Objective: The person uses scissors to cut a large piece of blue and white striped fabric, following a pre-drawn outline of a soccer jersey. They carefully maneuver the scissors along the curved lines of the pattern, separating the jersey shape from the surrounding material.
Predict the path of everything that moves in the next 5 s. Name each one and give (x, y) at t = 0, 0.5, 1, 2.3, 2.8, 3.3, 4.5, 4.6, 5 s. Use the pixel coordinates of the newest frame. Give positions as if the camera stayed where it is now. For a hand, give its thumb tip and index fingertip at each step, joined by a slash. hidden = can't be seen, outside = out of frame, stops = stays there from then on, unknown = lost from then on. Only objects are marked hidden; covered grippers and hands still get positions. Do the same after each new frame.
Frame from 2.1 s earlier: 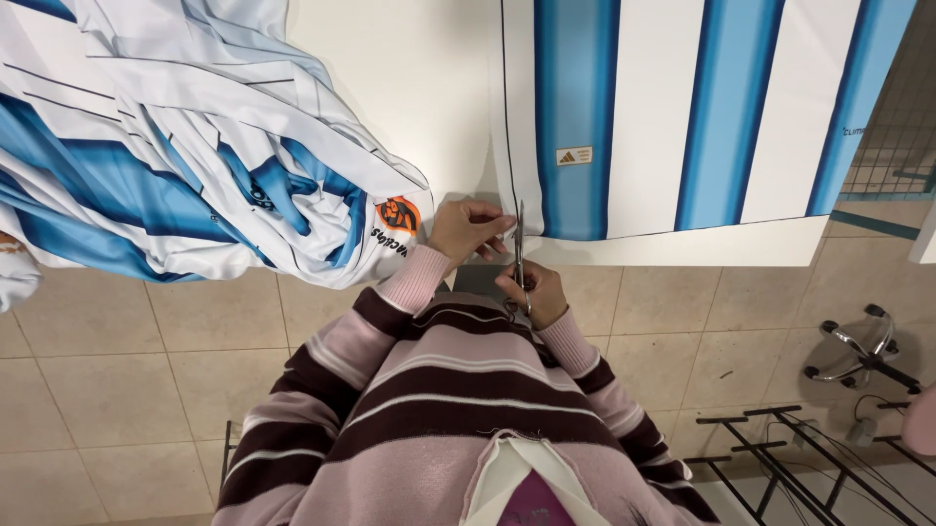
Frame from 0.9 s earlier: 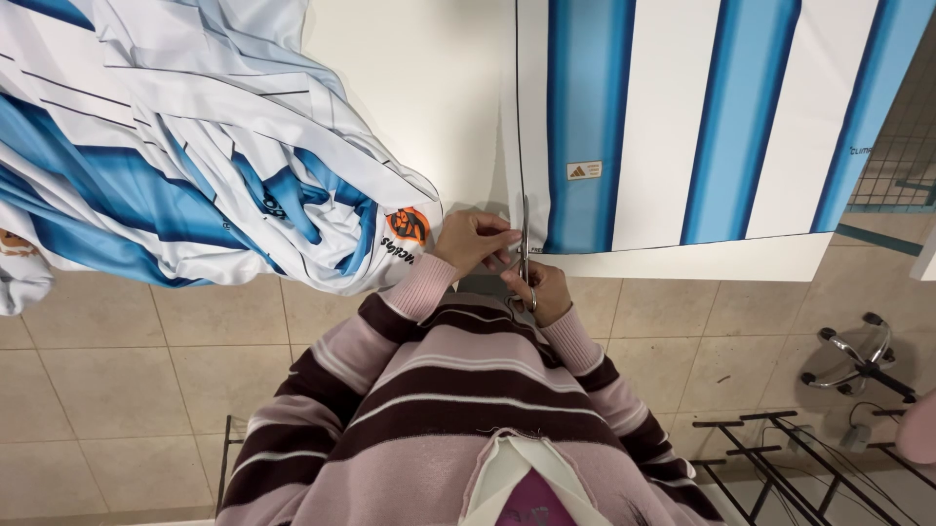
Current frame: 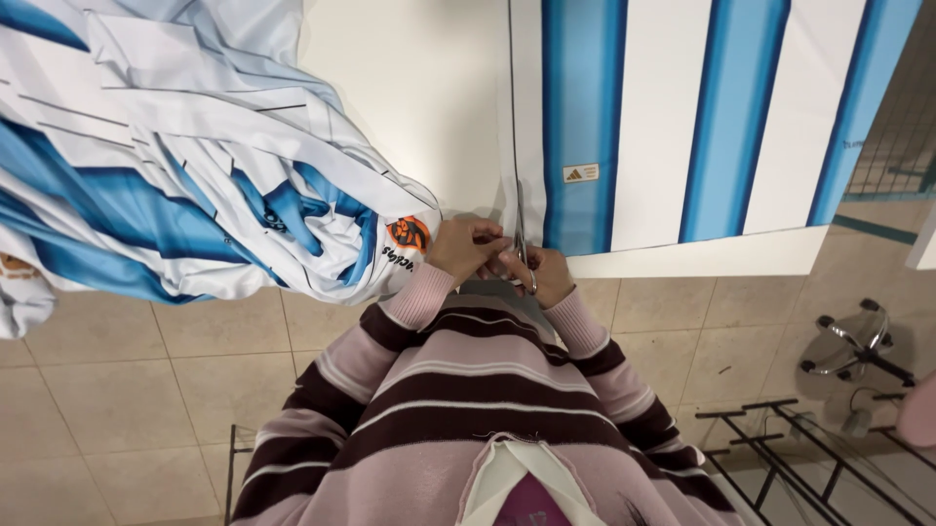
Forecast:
metal scissors: (522, 241) (523, 240) (525, 228) (528, 200) (528, 193) (530, 175) (534, 139) stops
blue and white striped jersey panel: (687, 114) (685, 119) (686, 117) (688, 108) (690, 104) (693, 100) (701, 95) stops
right hand: (504, 254)/(507, 269) (502, 257)/(511, 272) (505, 239)/(513, 261) (507, 216)/(521, 239) (508, 211)/(525, 234) (508, 191)/(524, 216) (512, 152)/(526, 182) stops

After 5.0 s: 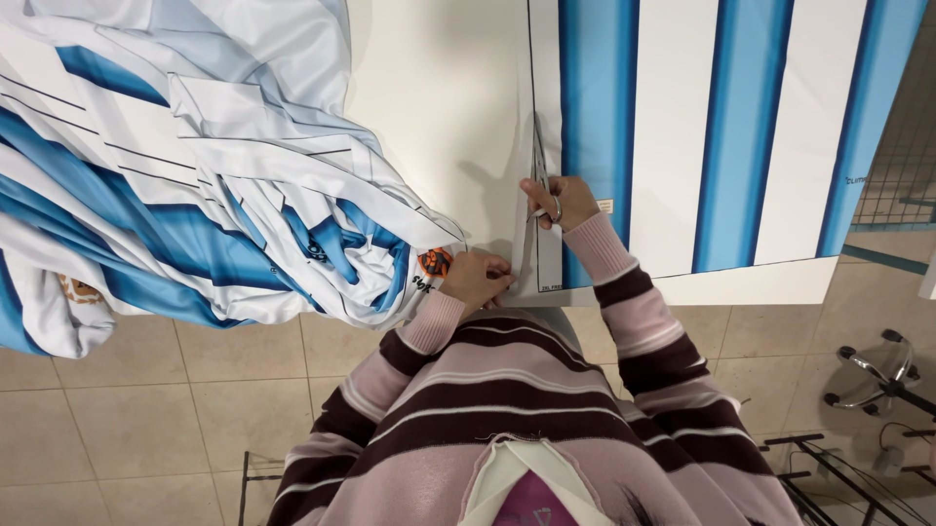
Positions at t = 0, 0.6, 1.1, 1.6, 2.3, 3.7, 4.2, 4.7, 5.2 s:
metal scissors: (543, 168) (543, 160) (658, 196) (649, 249) (515, 268) (514, 235) (515, 215) (515, 211) (515, 201)
blue and white striped jersey panel: (698, 131) (699, 132) (689, 118) (659, 114) (675, 157) (666, 152) (670, 145) stops
left hand: (510, 278)/(512, 277) (511, 278)/(511, 276) (437, 188)/(431, 154) (440, 180)/(438, 184) (489, 234)/(484, 228) (478, 243)/(480, 234) stops
right hand: (521, 182)/(537, 206) (519, 175)/(538, 198) (625, 215)/(644, 201) (630, 273)/(657, 253) (509, 300)/(513, 299) (495, 253)/(513, 270) (496, 230)/(507, 251) (495, 230)/(512, 251) (493, 217)/(509, 242)

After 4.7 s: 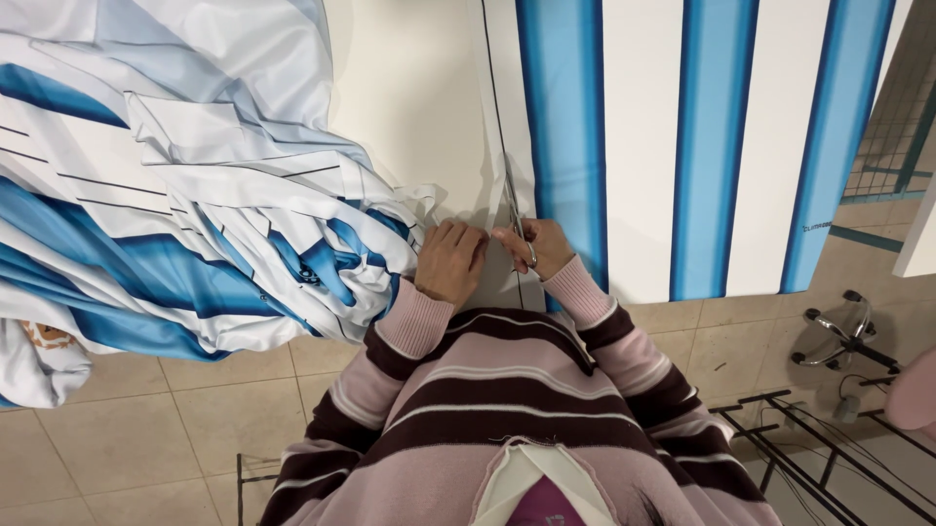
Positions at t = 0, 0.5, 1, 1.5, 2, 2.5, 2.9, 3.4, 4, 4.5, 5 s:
metal scissors: (515, 212) (516, 203) (515, 195) (516, 190) (516, 172) (518, 166) (517, 147) (518, 147) (518, 123) (518, 120) (517, 107)
blue and white striped jersey panel: (676, 137) (677, 137) (679, 135) (682, 134) (683, 130) (686, 127) (687, 125) (688, 122) (693, 122) (695, 122) (713, 92)
right hand: (495, 233)/(512, 252) (494, 221)/(511, 245) (493, 211)/(511, 234) (494, 210)/(515, 231) (492, 186)/(512, 211) (493, 184)/(515, 207) (496, 161)/(511, 187) (495, 160)/(519, 189) (493, 136)/(510, 166) (491, 132)/(517, 163) (492, 113)/(504, 145)

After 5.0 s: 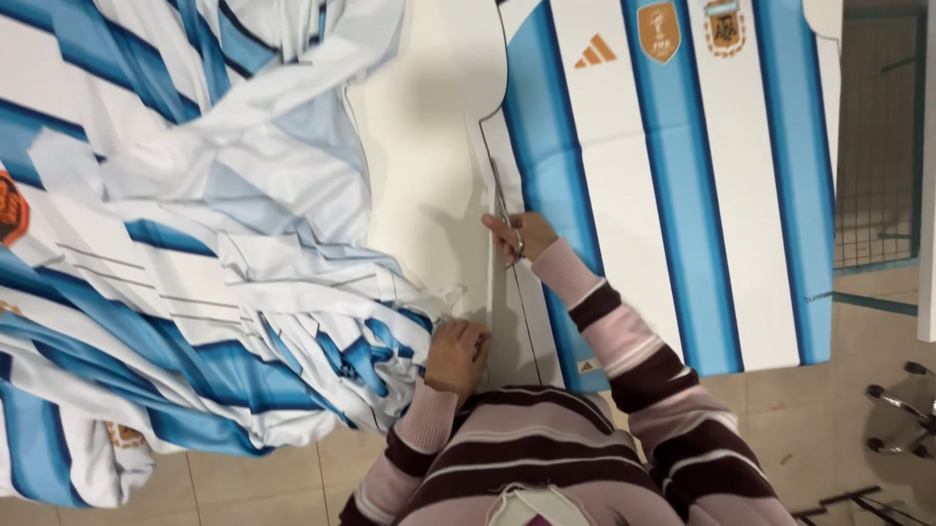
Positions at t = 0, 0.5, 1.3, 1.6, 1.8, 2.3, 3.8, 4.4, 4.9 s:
metal scissors: (505, 210) (501, 210) (495, 194) (491, 186) (489, 177) (488, 172) (659, 280) (646, 194) (665, 306)
blue and white striped jersey panel: (665, 178) (679, 190) (684, 197) (680, 192) (678, 194) (680, 191) (660, 193) (581, 171) (576, 185)
left hand: (483, 345)/(485, 337) (480, 338)/(479, 334) (481, 342)/(479, 337) (478, 340)/(478, 334) (475, 341)/(475, 334) (475, 336)/(475, 331) (489, 88)/(489, 37) (455, 215)/(435, 169) (461, 316)/(464, 279)
right hand: (483, 218)/(499, 241) (477, 218)/(503, 235) (470, 205)/(492, 226) (466, 195)/(489, 219) (462, 179)/(484, 208) (460, 173)/(485, 199) (624, 283)/(679, 270) (628, 198)/(668, 174) (637, 311)/(676, 288)

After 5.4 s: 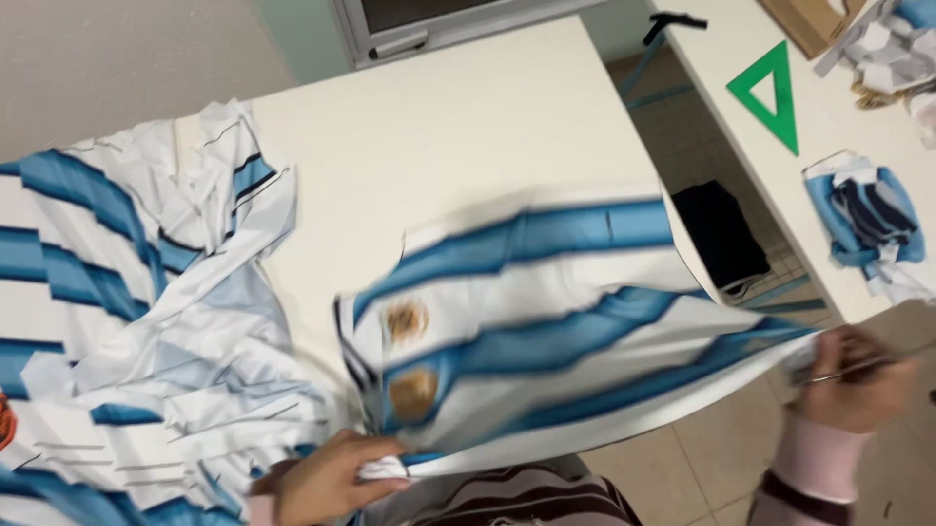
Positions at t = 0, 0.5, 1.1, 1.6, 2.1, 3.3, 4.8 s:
metal scissors: (848, 371) (932, 38) (722, 170) (615, 245) (641, 287) (478, 389) (489, 380)
blue and white striped jersey panel: (541, 336) (470, 92) (442, 160) (468, 197) (468, 232) (452, 276) (457, 271)
left hand: (402, 486)/(406, 465) (4, 159)/(0, 127) (301, 315)/(317, 297) (352, 347)/(357, 334) (375, 384)/(376, 348) (438, 370)/(434, 366) (440, 369)/(436, 363)
right hand: (827, 346)/(842, 352) outside (704, 176)/(717, 187) (610, 260)/(616, 246) (625, 308)/(636, 286) (470, 404)/(480, 414) (481, 397)/(495, 411)

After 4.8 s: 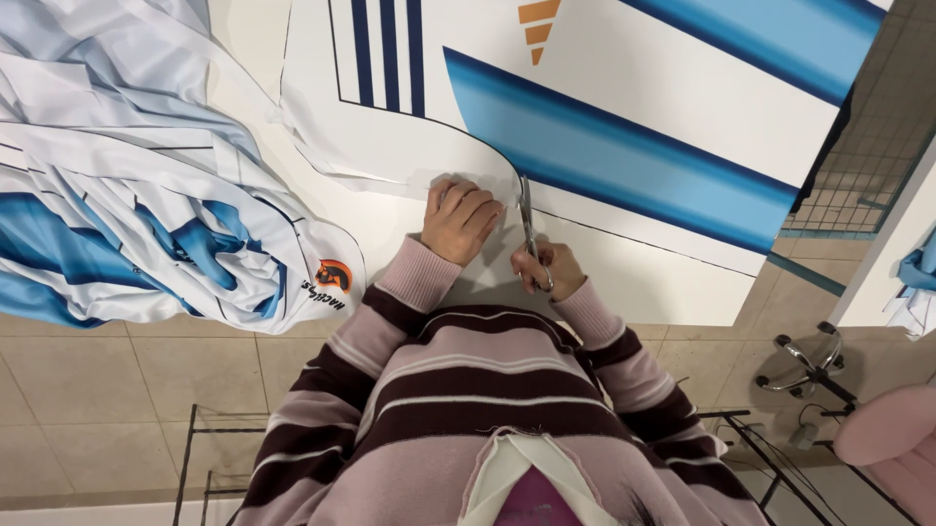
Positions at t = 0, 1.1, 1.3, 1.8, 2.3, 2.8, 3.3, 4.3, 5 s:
metal scissors: (531, 237) (549, 220) (550, 215) (551, 198) (552, 198) (560, 199) (566, 192) (565, 175) (554, 167)
blue and white striped jersey panel: (592, 95) (606, 83) (609, 79) (613, 70) (617, 68) (622, 66) (629, 60) (641, 47) (645, 40)
right hand: (517, 254)/(519, 268) (535, 253)/(552, 257) (538, 249)/(552, 255) (542, 229)/(553, 239) (544, 227)/(556, 236) (550, 230)/(568, 234) (561, 229)/(583, 230) (563, 215)/(586, 211) (550, 207)/(569, 201)

